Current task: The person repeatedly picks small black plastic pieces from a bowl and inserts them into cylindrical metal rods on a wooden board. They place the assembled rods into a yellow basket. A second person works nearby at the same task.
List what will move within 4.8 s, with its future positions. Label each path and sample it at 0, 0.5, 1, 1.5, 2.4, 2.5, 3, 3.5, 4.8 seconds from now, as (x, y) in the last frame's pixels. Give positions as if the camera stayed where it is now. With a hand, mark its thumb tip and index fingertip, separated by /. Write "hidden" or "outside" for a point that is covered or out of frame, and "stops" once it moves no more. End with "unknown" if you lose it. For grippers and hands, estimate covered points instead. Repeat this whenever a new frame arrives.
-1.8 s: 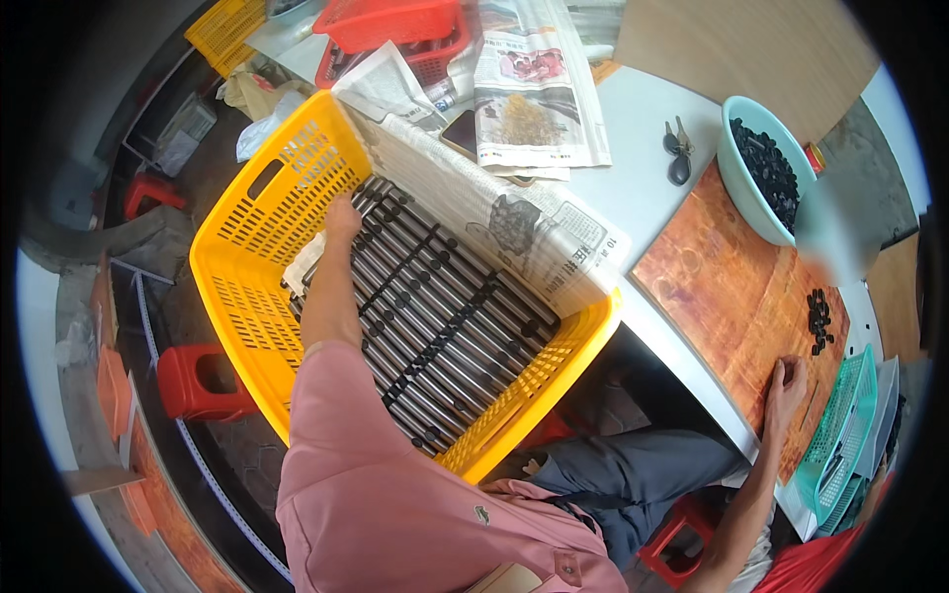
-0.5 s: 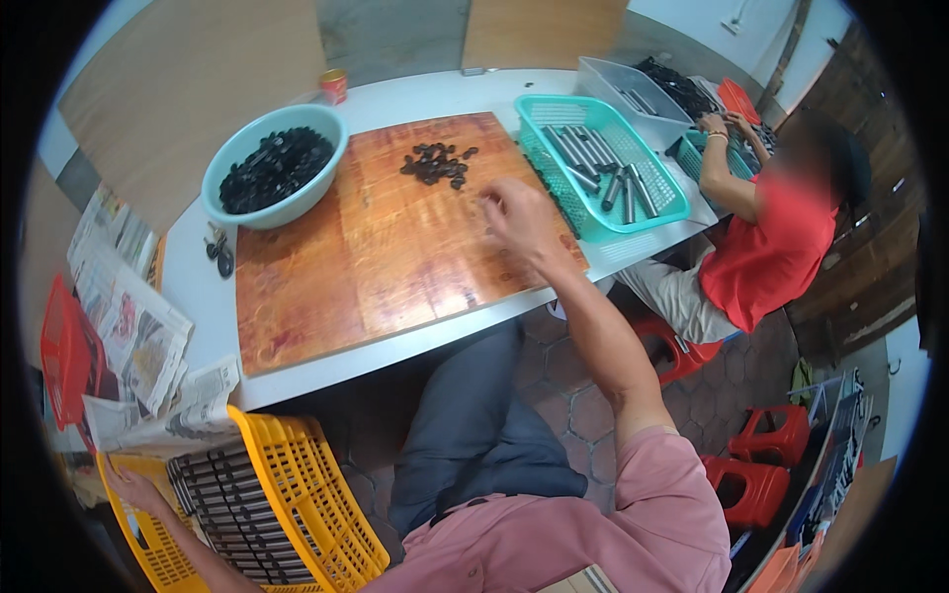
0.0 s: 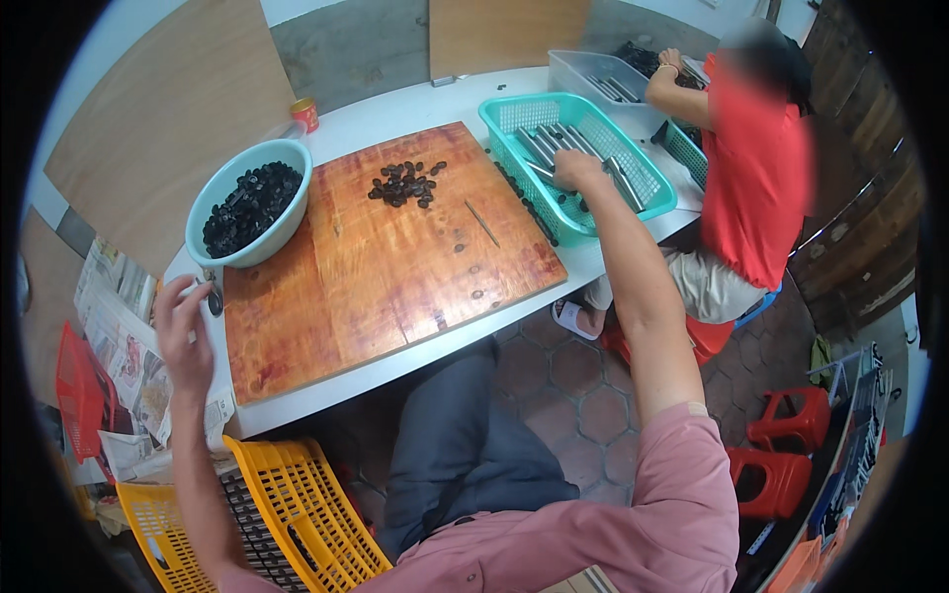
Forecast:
steel tube with oval hole: (552, 176) (590, 194) (408, 195) (358, 220) (371, 222) (368, 221) (361, 222) (358, 223) (366, 223)
small black oval plastic piece: hidden hidden hidden (425, 187) (393, 205) (398, 212) (400, 225) stops
left hand: (192, 310)/(202, 287) (381, 242)/(392, 234) (412, 192)/(415, 178) (347, 203)/(367, 198) (390, 210)/(385, 201) (387, 210)/(382, 201) (376, 205)/(376, 207) (352, 206)/(366, 209) (354, 209)/(369, 206)
right hand: (563, 172)/(562, 167) (568, 168)/(578, 160) (428, 227)/(445, 215) (427, 181)/(429, 178) (402, 207)/(398, 203) (403, 210)/(399, 206) (403, 219)/(398, 215) (400, 222)/(398, 211) (404, 228)/(409, 216)

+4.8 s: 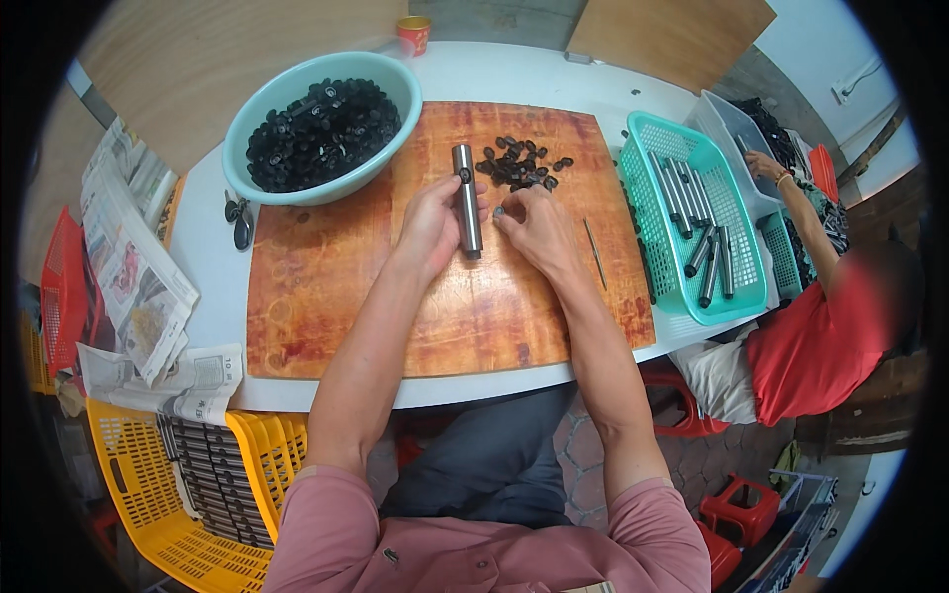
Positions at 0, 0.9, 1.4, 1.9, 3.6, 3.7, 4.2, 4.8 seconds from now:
thin metal pick tool: (595, 252) (595, 252) (599, 241) (550, 168) (531, 188) (531, 189) (534, 192) (562, 179)
left hand: (454, 175)/(472, 177) (464, 181)/(480, 174) (469, 176)/(487, 173) (469, 175)/(489, 174) (481, 176)/(500, 176) (481, 176)/(501, 177) (475, 177)/(497, 176) (466, 170)/(487, 173)
right hand: (504, 218)/(512, 205) (514, 211)/(520, 200) (612, 240)/(616, 240) (559, 162)/(558, 155) (528, 180)/(531, 182) (530, 180)/(533, 182) (532, 181)/(533, 182) (555, 172)/(558, 175)

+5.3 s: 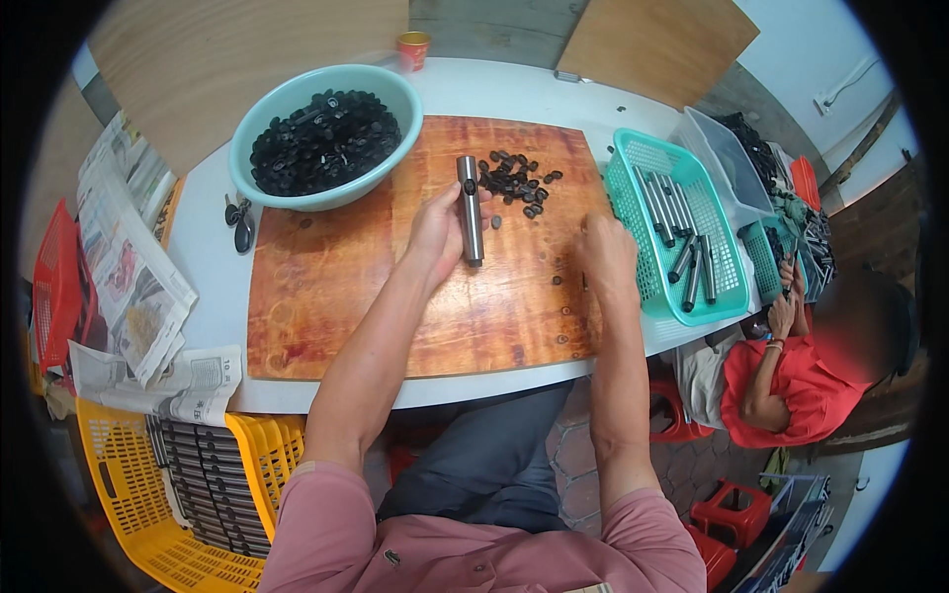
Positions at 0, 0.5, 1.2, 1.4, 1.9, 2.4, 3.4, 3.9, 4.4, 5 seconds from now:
steel tube with oval hole: (470, 211) (473, 213) (486, 223) (487, 223) (486, 232) (484, 244) (496, 220) (475, 254) (477, 266) (471, 275)
small black oval plastic piece: (495, 221) (499, 219) (497, 200) (498, 200) hidden hidden hidden hidden hidden hidden
left hand: (457, 182)/(478, 183) (457, 185)/(480, 187) (476, 190)/(498, 190) (479, 190)/(501, 191) (486, 196)/(507, 207) (497, 204)/(506, 223) (506, 218)/(514, 221) (473, 271)/(478, 250) (478, 282)/(479, 263) (482, 288)/(480, 271)
right hand: (578, 234)/(582, 231) (503, 221)/(505, 206) (496, 209)/(500, 193) (499, 208)/(502, 192) (510, 193)/(515, 174) (508, 201)/(508, 187) (520, 194)/(514, 177) (501, 249)/(494, 226) (505, 270)/(498, 242) (473, 218)/(481, 218)

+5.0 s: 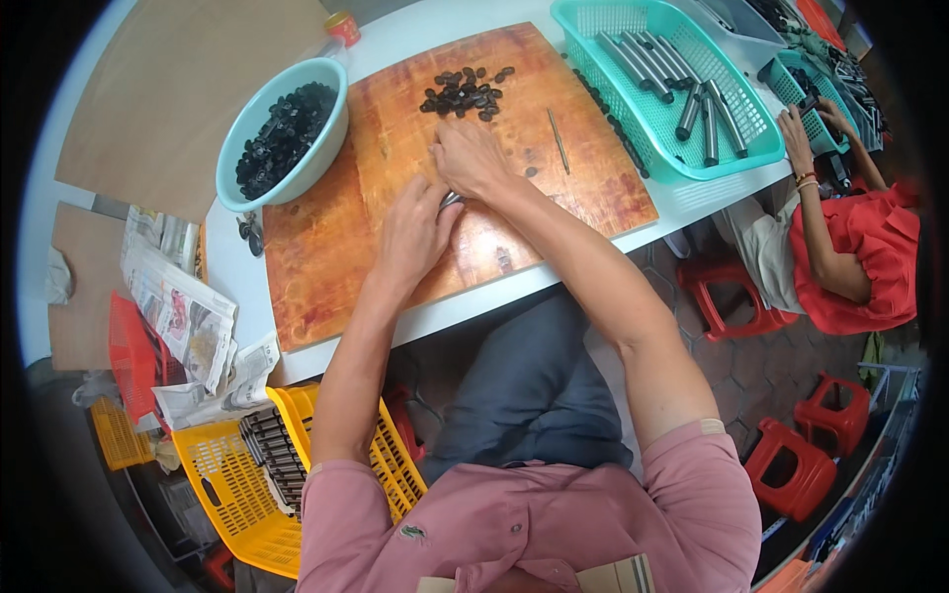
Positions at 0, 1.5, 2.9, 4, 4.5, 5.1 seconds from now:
steel tube with oval hole: (448, 199) (207, 399) (264, 453) hidden hidden hidden
left hand: (456, 207)/(448, 192) (188, 376)/(191, 355) (260, 450)/(255, 452) (269, 426)/(262, 437) (252, 445)/(246, 446) (292, 305)/(286, 283)
right hand: (434, 146)/(445, 143) (476, 102)/(491, 118) (504, 107)/(526, 116) (502, 104)/(519, 111) (468, 138)/(483, 147) (480, 135)/(487, 128)

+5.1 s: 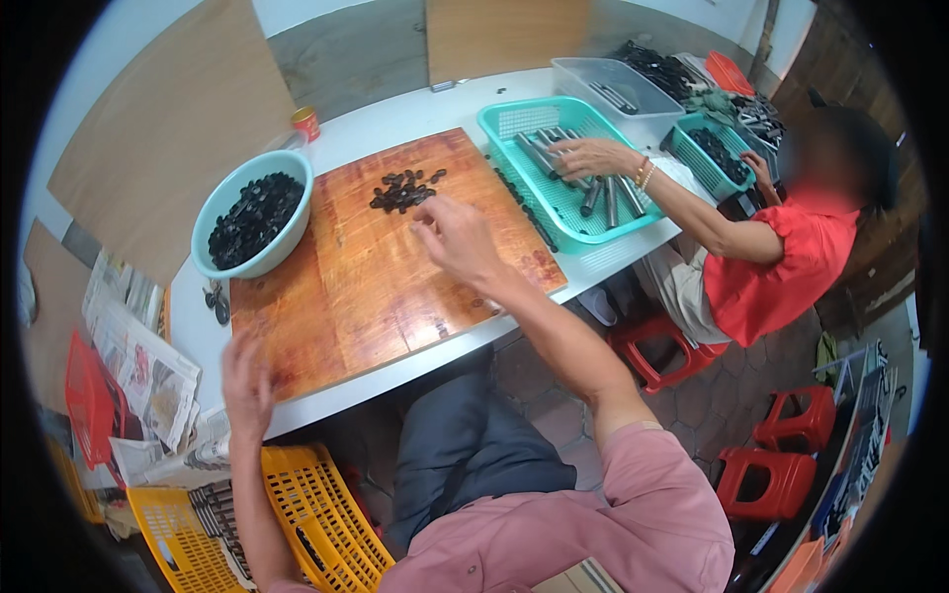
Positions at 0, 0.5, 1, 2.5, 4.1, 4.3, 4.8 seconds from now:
steel tube with oval hole: hidden hidden (564, 147) (363, 258) stops
small black oval plastic piece: hidden hidden hidden (429, 210) (410, 240) (409, 236) (421, 242)
left hand: (260, 365)/(255, 344) (338, 328)/(335, 308) (347, 323)/(341, 308) (357, 247)/(362, 235) stops
right hand: (421, 224)/(426, 219) (564, 158)/(561, 155) (568, 160)/(575, 155) (440, 202)/(440, 200) (430, 217)/(420, 205) (414, 236)/(412, 228) (418, 229)/(418, 226)

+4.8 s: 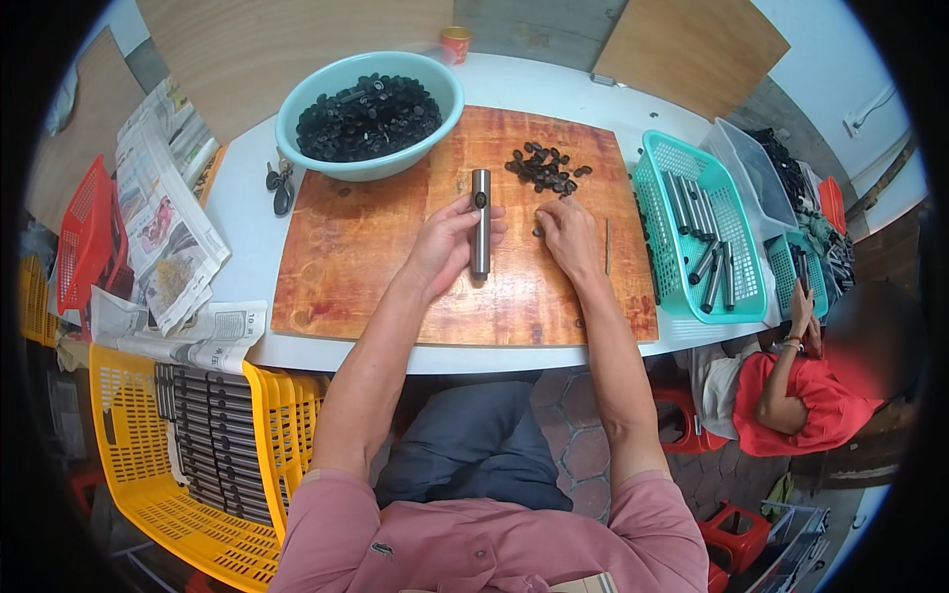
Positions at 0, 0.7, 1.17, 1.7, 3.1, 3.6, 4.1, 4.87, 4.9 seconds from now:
steel tube with oval hole: (480, 224) (481, 223) (480, 224) (481, 225) (473, 237) (474, 245) (479, 240) stops
small black oval plastic piece: (538, 228) (536, 228) (535, 224) (499, 200) hidden hidden hidden hidden hidden
left hand: (480, 210)/(488, 198) (480, 210)/(486, 196) (480, 210)/(485, 195) (474, 205)/(488, 191) (473, 201)/(491, 203) (481, 208)/(496, 218) (487, 207)/(502, 225) stops
right hand: (542, 215)/(542, 211) (537, 232)/(544, 217) (539, 233)/(543, 218) (505, 211)/(512, 195) (492, 203)/(498, 179) (494, 197)/(490, 178) (504, 197)/(500, 172) stops

